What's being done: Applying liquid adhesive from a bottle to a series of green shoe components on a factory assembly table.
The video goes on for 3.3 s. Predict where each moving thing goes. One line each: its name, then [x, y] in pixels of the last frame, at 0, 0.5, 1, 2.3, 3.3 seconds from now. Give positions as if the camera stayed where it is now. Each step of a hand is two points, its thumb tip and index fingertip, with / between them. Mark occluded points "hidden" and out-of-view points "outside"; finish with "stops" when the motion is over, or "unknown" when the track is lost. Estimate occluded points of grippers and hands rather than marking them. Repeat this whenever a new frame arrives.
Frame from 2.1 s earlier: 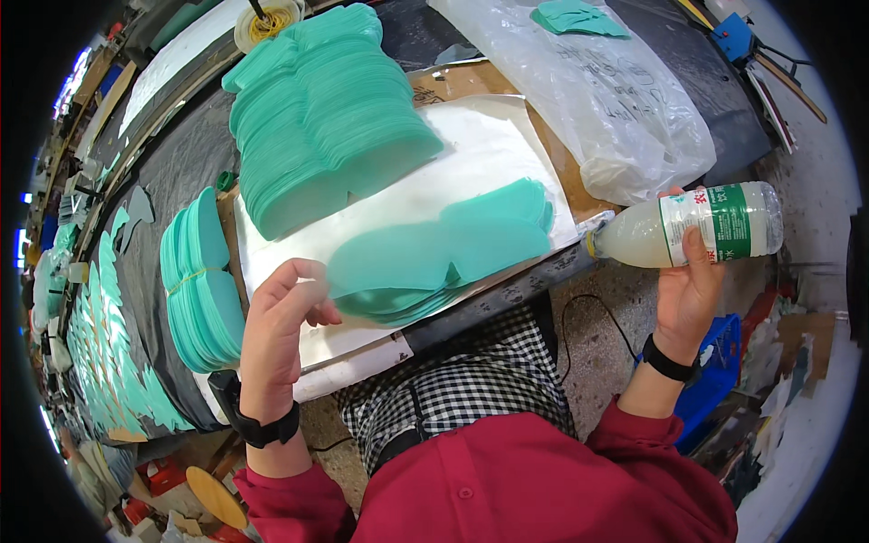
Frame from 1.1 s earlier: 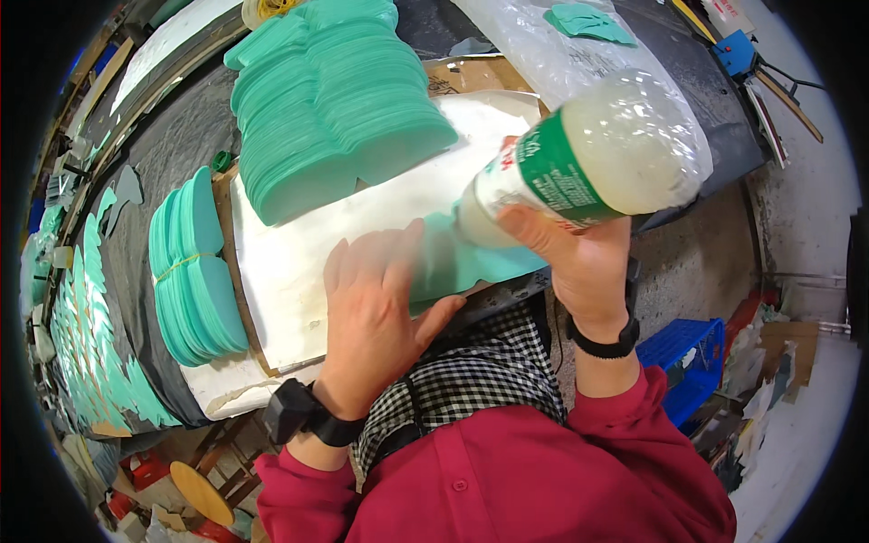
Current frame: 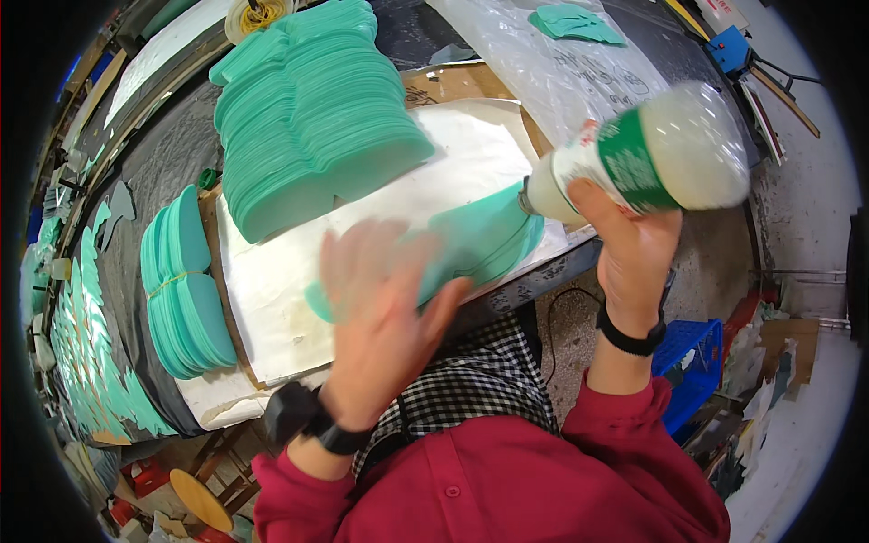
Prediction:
plastic adhesive bottle with green label: [631, 163] [517, 108] [586, 180] [392, 295] [366, 147]
flat green shoe piece: [455, 244] [398, 277] stops
left hand: [447, 286]/[432, 230] [373, 344]/[364, 318] [365, 345]/[360, 318] [365, 380]/[357, 358] [356, 373]/[353, 351]
right hand: [570, 187]/[599, 143] [464, 182]/[485, 120] [506, 226]/[544, 152] [381, 352]/[362, 256] [320, 240]/[354, 123]

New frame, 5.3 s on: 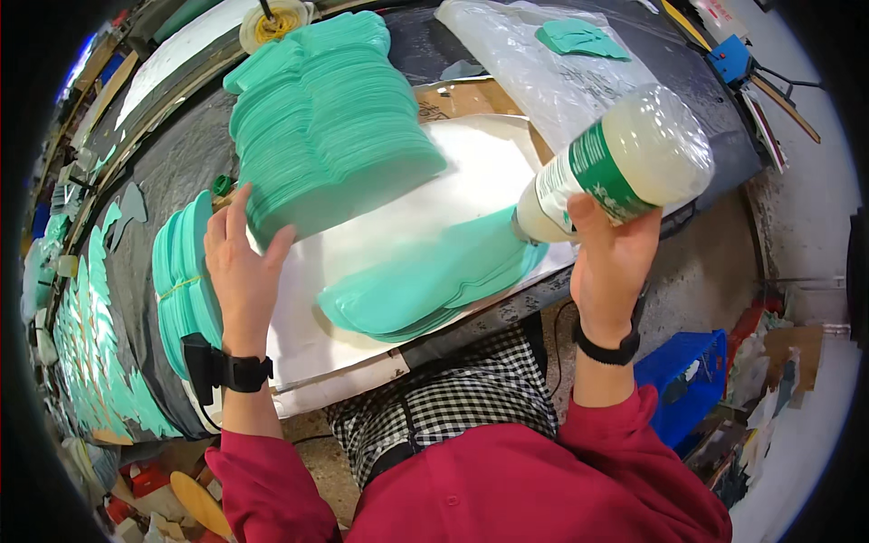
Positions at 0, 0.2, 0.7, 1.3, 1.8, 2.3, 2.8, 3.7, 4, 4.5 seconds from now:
plastic adhesive bottle with green label: [614, 170] [530, 219] [576, 186] [655, 222] [527, 143] [436, 221] [578, 206] [555, 224] [388, 260] [233, 279]
flat green shoe piece: [350, 193] [343, 200] [301, 218] [431, 267] [441, 267] stops
left hand: [281, 232]/[245, 188] [274, 231]/[248, 193] [241, 255]/[225, 223] [356, 302]/[331, 276] [365, 328]/[349, 307] [345, 350]/[322, 329] [354, 341]/[337, 314] [300, 355]/[278, 314] [289, 350]/[272, 310] [262, 358]/[245, 325]
right hand: [577, 202]/[618, 142] [446, 329]/[479, 224] [637, 213]/[574, 140] [654, 252]/[666, 178] [452, 231]/[494, 154] [423, 297]/[452, 177] [516, 268]/[558, 196] [515, 281]/[557, 192] [354, 360]/[351, 267] [277, 347]/[241, 240]

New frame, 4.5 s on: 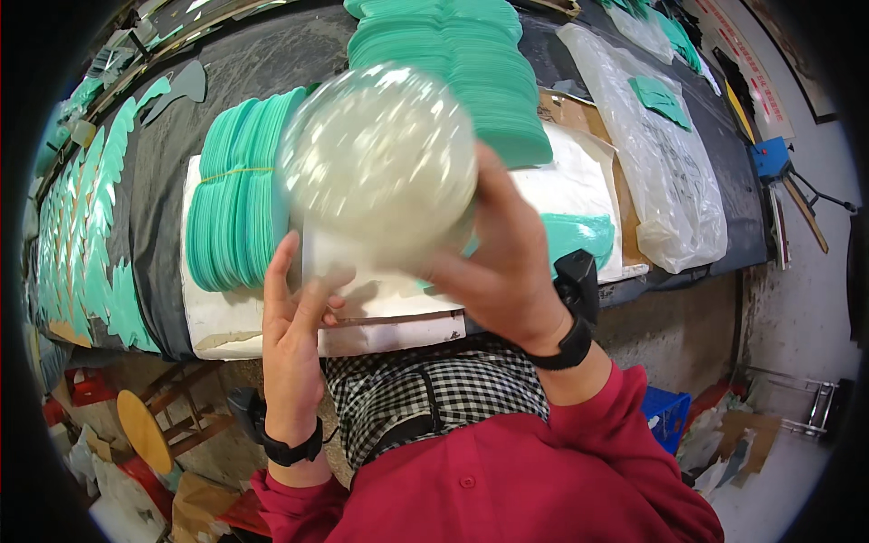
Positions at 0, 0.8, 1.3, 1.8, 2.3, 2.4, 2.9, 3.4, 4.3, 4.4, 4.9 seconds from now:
plastic adhesive bottle with green label: [383, 170] [700, 233] [427, 199] [706, 241] [713, 282] [718, 285] [698, 247] [645, 179] [507, 158] [468, 149] [559, 264]
flat green shoe piece: [563, 238] [563, 238] [563, 238] [555, 246] [578, 235] [576, 231] [521, 250] stops
left hand: [318, 280]/[299, 240] [386, 273]/[370, 236] [378, 284]/[367, 247] [395, 260]/[395, 235] [475, 238]/[481, 214] [460, 245]/[476, 230] [397, 274]/[438, 248] [417, 294]/[445, 259] [373, 285]/[391, 255] [360, 286]/[379, 253] [354, 291]/[361, 268]
right hand: [392, 264]/[423, 133] [669, 249]/[702, 220] [428, 272]/[479, 134] [693, 246]/[718, 233] [729, 293]/[734, 273] [738, 295]/[740, 274] [666, 279]/[710, 218] [585, 229]/[617, 174] [460, 262]/[491, 143] [437, 257]/[466, 128] [503, 319]/[523, 216]

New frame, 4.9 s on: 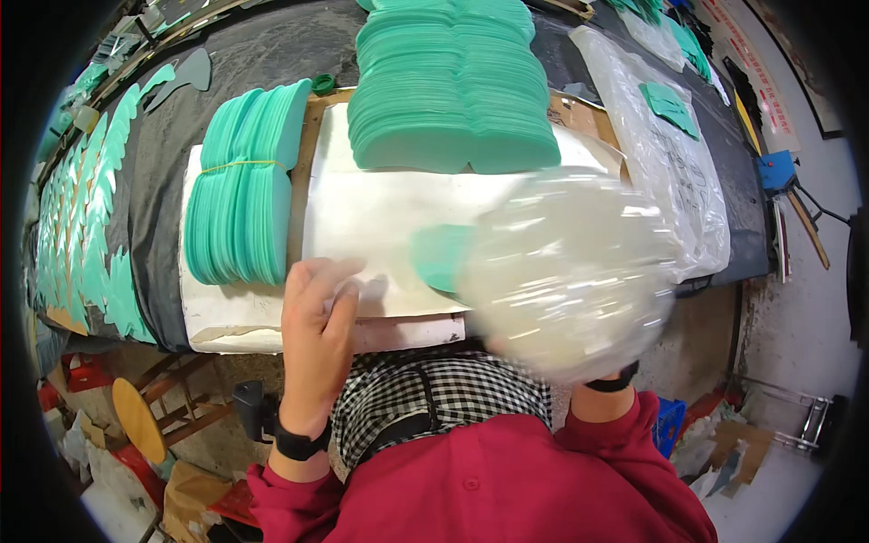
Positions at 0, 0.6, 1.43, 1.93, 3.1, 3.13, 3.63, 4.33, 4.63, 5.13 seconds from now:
plastic adhesive bottle with green label: [563, 271] [648, 174] [574, 256] [706, 220] [685, 253] [689, 254] [740, 299] [656, 210] [469, 166] [703, 253]
flat green shoe piece: [462, 149] [462, 149] [462, 149] [462, 149] [492, 146] [493, 147] [556, 243] [535, 246] stops
left hand: [350, 289]/[358, 266] [399, 297]/[400, 265] [392, 301]/[405, 266] [372, 286]/[368, 258] [401, 144]/[422, 73] [399, 142]/[419, 76] [475, 244]/[484, 208] [416, 292]/[432, 269] [402, 305]/[417, 277] [404, 299]/[412, 274]
right hand: [502, 326]/[528, 220] [612, 207]/[651, 156] [493, 325]/[531, 214] [675, 249]/[706, 208] [643, 278]/[681, 230] [652, 278]/[688, 233] [769, 326]/[768, 278] [569, 264]/[596, 175] [459, 255]/[499, 153] [687, 249]/[708, 222]

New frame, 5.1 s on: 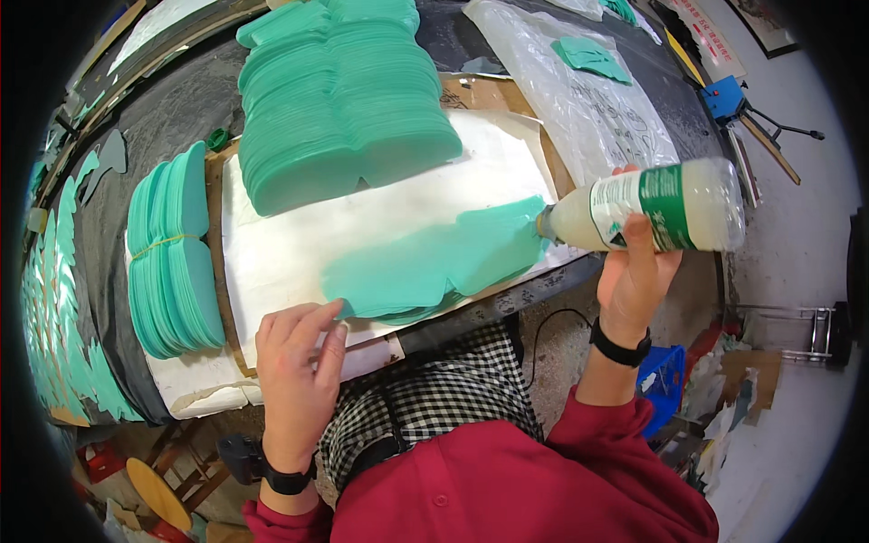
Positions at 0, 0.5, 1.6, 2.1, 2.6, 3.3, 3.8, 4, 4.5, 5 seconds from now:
plastic adhesive bottle with green label: [645, 209] [494, 239] [328, 361] [641, 264] [638, 234] [457, 213] [573, 164] [580, 176] [618, 208] [652, 249]
flat green shoe piece: [437, 263] [437, 263] [437, 263] [437, 263] [442, 265] [319, 304] [418, 278] [459, 286] [471, 282] [451, 256]
left hand: [335, 332]/[336, 307] [299, 325]/[266, 273] [264, 358]/[245, 321] [311, 313]/[315, 293] [311, 308]/[311, 287] [256, 287]/[285, 270] [297, 267]/[325, 261] [328, 247]/[355, 252] [434, 347]/[447, 304] [454, 335]/[467, 321]
right hand: [622, 211]/[645, 173] [397, 329]/[429, 214] [355, 386]/[344, 264] [624, 280]/[659, 218] [599, 248]/[642, 198] [367, 306]/[389, 206] [680, 178]/[612, 105] [672, 184]/[629, 135] [679, 219]/[652, 181] [704, 265]/[681, 224]

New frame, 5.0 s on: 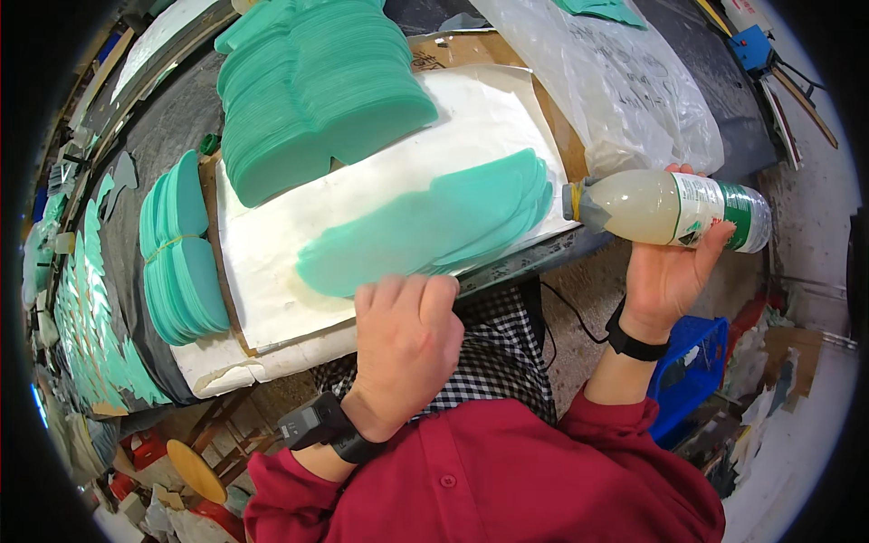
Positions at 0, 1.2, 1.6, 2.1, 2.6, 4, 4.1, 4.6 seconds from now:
plastic adhesive bottle with green label: [672, 210] [547, 137] [491, 72] [585, 117] [249, 151] [182, 185] [186, 192] [616, 83]
left hand: [438, 312]/[448, 297] [331, 304]/[320, 277] [334, 315]/[321, 285] [336, 315]/[322, 280] [330, 333]/[318, 310] [335, 322]/[320, 286] [336, 321]/[323, 287] [276, 293]/[261, 267]
right hand: [735, 231]/[707, 180] [479, 201]/[513, 113] [433, 126]/[471, 55] [544, 134]/[581, 83] [248, 255]/[239, 161] [195, 273]/[190, 185] [197, 277]/[198, 187] [555, 114]/[591, 66]

